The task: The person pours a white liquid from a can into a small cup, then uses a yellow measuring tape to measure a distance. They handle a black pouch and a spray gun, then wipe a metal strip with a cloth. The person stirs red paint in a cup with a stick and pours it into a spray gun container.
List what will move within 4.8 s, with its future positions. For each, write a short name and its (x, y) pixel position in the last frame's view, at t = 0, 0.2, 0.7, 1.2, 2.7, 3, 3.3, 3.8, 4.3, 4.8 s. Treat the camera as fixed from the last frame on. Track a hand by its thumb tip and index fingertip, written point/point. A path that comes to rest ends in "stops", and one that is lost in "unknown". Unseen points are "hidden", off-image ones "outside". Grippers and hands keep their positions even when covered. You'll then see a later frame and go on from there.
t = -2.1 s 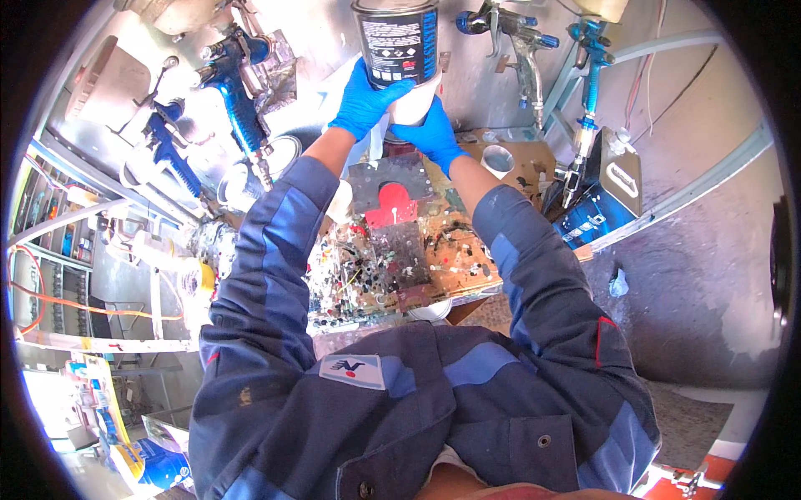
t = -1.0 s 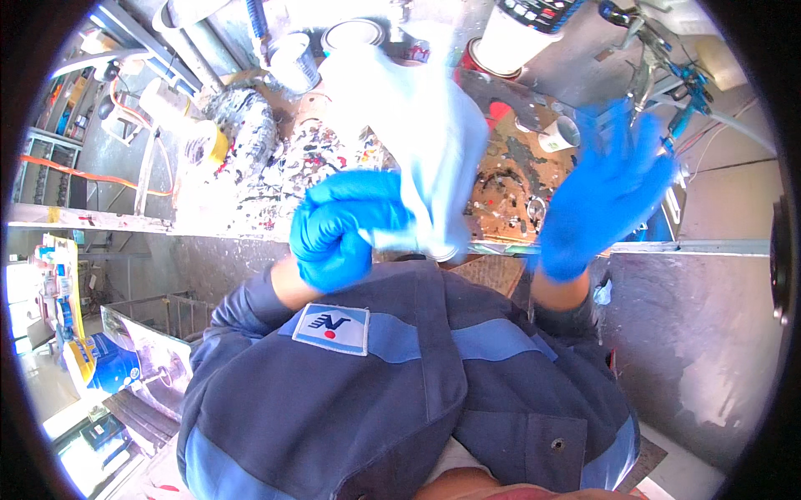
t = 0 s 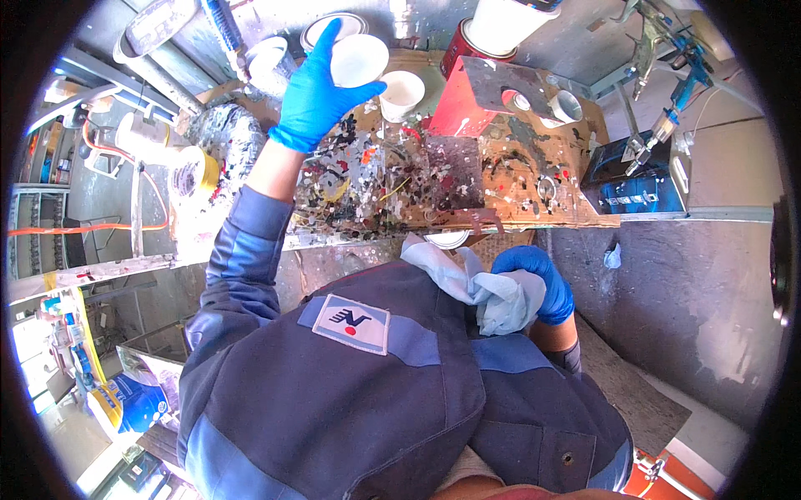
light blue wiping cloth: (488, 287) (493, 284) (513, 288) (505, 286) (529, 248) (453, 218) (320, 227) (325, 254) (319, 248) (367, 204)
white paper cup: (358, 62) (403, 25) (426, 47) stops
white paper cup: (400, 95) (400, 95) (400, 95) (409, 94) (390, 48) stops
paper cup with gray residue: (562, 109) (562, 109) (562, 109) (562, 109) (562, 109) (562, 109) (558, 107) (530, 63) (524, 50) hidden
left hand: (384, 88)/(335, 19) (410, 39)/(409, 12) (426, 59)/(419, 31) (409, 123)/(403, 65) (393, 50)/(379, 10) (429, 208)/(430, 175) (306, 194)/(310, 176) (309, 230)/(295, 217) (294, 248)/(292, 232) (380, 200)/(383, 170)
right hand: (498, 296)/(489, 273) (499, 294)/(492, 273) (520, 300)/(515, 280) (514, 295)/(508, 276) (523, 253)/(520, 228) (471, 241)/(464, 191) (545, 98)/(600, 86) (518, 61)/(558, 42) (516, 47)/(525, 34) (446, 244)/(464, 139)

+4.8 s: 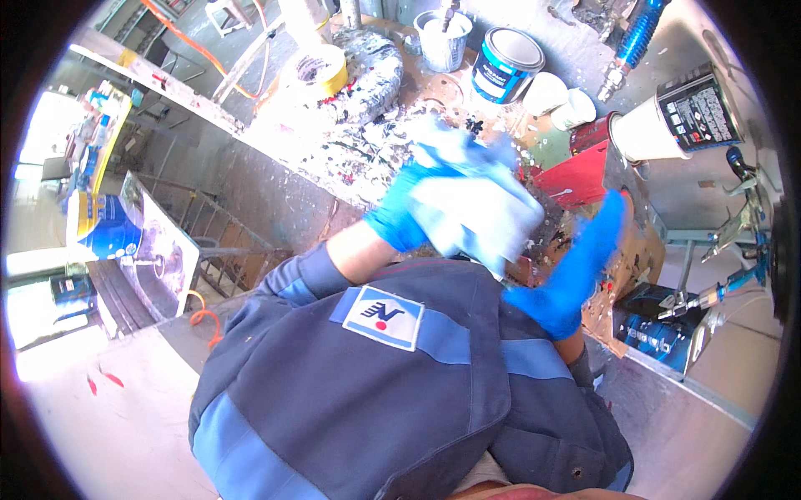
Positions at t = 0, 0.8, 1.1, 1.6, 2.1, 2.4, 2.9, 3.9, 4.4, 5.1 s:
light blue wiping cloth: (473, 200) (378, 115) (356, 139) stops
empty paper cup with green print: (300, 12) (300, 12) outside (417, 33) (542, 73) (569, 85) (533, 76) (475, 94) (490, 80) (480, 88)
paper cup of red paint: (310, 36) (310, 36) (302, 21) (406, 167) (541, 218) (555, 219) (507, 226) (525, 223) (512, 222) (524, 224)
strip of yellow masking tape: hidden hidden hidden (440, 137) (567, 175) (583, 177) (536, 185) (535, 174) (524, 174) (538, 161)
left hand: (474, 205)/(491, 184) (307, 11)/outside (310, 5)/outside (359, 91)/(418, 24) (532, 205)/(544, 96) (540, 190)/(554, 86) (485, 172)/(516, 79) (495, 213)/(499, 107) (472, 171)/(476, 80) (522, 215)/(508, 114)
right hand: (508, 276)/(578, 204) (394, 122)/(462, 72) (407, 154)/(471, 112) (365, 201)/(401, 106) (463, 211)/(559, 142) (479, 197)/(569, 143) (438, 227)/(512, 142) (461, 209)/(548, 163) (450, 218)/(539, 161) (463, 208)/(552, 166)

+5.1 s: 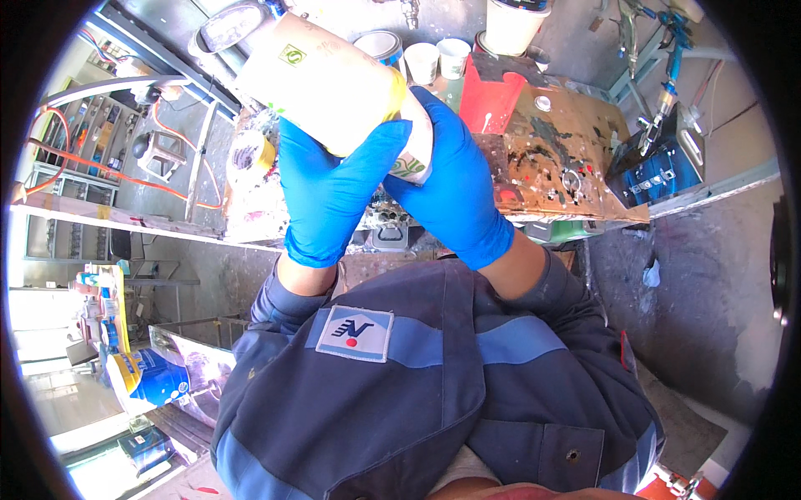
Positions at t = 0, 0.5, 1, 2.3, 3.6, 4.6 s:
empty paper cup with green print: (320, 85) (331, 83) (336, 81) (371, 71) (383, 78) (385, 78)
paper cup of red paint: (413, 140) (419, 141) (417, 144) (427, 152) (436, 153) (439, 159)
strip of yellow masking tape: (394, 97) (404, 99) (407, 101) (427, 117) (437, 118) (440, 122)
left hand: (395, 132)/(349, 86) (396, 135)/(343, 83) (394, 130)/(341, 78) (385, 146)/(336, 55) (408, 143)/(391, 93) (399, 145)/(394, 102)
right hand: (384, 170)/(415, 95) (390, 170)/(421, 98) (383, 178)/(414, 101) (383, 181)/(418, 109) (400, 179)/(420, 116) (402, 187)/(422, 125)

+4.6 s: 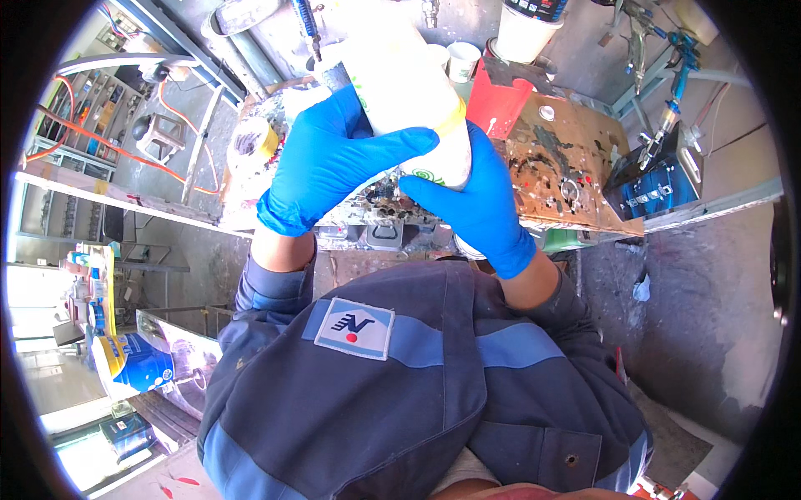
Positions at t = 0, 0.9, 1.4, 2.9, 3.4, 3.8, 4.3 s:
empty paper cup with green print: (400, 72) (438, 67) (452, 58) (449, 52) (472, 44) (469, 49) (473, 61)
paper cup of red paint: (447, 156) (461, 147) (480, 129) (474, 126) (473, 118) (480, 126) (474, 134)
strip of yellow masking tape: (451, 120) (463, 121) (486, 110) (480, 96) (466, 85) (474, 94) (467, 116)
left hand: (410, 138)/(408, 96) (409, 133)/(388, 67) (419, 126)/(406, 95) (409, 107)/(406, 94) (408, 96)/(408, 84) (425, 106)/(419, 86) (416, 119)/(415, 105)
right hand: (408, 181)/(431, 122) (417, 166)/(456, 107) (428, 131)/(490, 77) (421, 129)/(488, 74) (431, 142)/(470, 91) (425, 133)/(485, 78) (427, 148)/(454, 89)

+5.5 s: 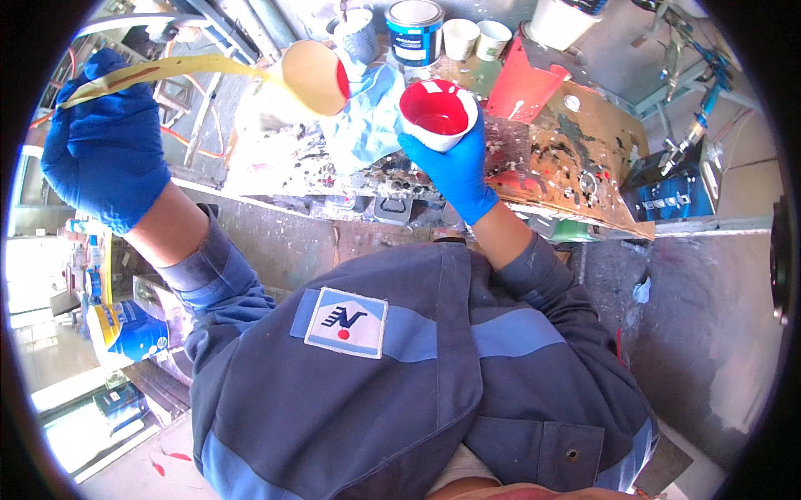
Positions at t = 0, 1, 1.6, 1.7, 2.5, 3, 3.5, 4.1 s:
empty paper cup with green print: (313, 79) (275, 148) (340, 114) (342, 97) outside stops
paper cup of red paint: (438, 115) (403, 129) stops
strip of yellow masking tape: (169, 67) (224, 106) (155, 149) (172, 152) (186, 174) (202, 162) (310, 134) (275, 251)
left hand: (57, 133)/(69, 87) (97, 94)/(110, 69) (72, 232)/(78, 198) (84, 245)/(89, 214) (123, 227)/(124, 203) (142, 201)/(150, 172) (272, 144)/(290, 122) (216, 217)/(246, 168)
right hand: (398, 140)/(438, 91) (371, 177)/(418, 99) (318, 155)/(327, 74) (340, 132)/(352, 55) (406, 12)/outside (358, 87)/(372, 54) (352, 63)/(345, 55) (262, 246)/(237, 205)

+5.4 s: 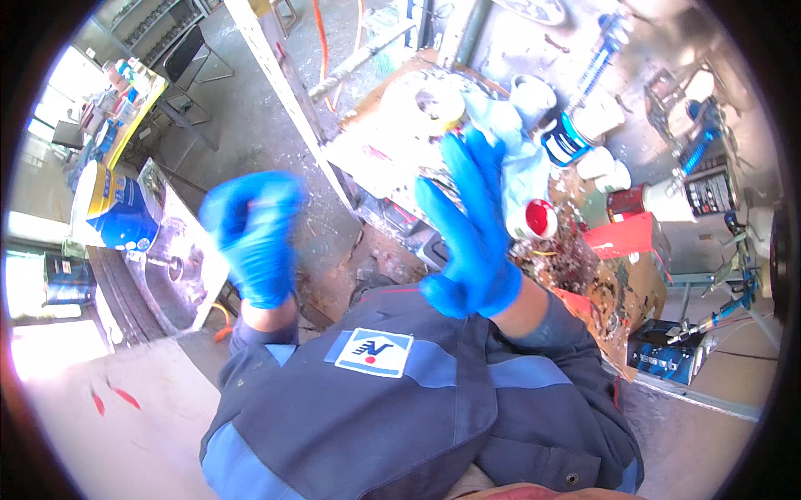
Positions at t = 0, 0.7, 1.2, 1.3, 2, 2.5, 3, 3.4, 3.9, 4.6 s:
paper cup of red paint: (534, 220) (534, 220) (534, 220) (534, 220) (534, 220) (534, 220) (528, 218) (525, 224) (526, 239) (526, 243)
blue and black rectangular thinner can: (668, 354) (668, 354) (668, 354) (668, 354) (678, 351) (662, 392) (635, 416) (603, 343) (584, 320) (579, 320)
left hand: (266, 204)/(268, 190) (191, 111)/(186, 45) (494, 348)/(567, 323) (520, 361)/(577, 349) (542, 283)/(540, 212) (513, 237)/(521, 186) (525, 245)/(517, 198) (520, 247)/(525, 210) (517, 261)/(525, 222) (518, 263)/(529, 225)
right hand: (424, 282)/(415, 181) (385, 260)/(436, 166) (548, 394)/(615, 334) (565, 396)/(627, 332) (682, 340)/(688, 381) (677, 402)/(686, 424) (640, 446)/(684, 437) (607, 370)/(677, 327) (589, 335)/(653, 271) (579, 328)/(633, 255)

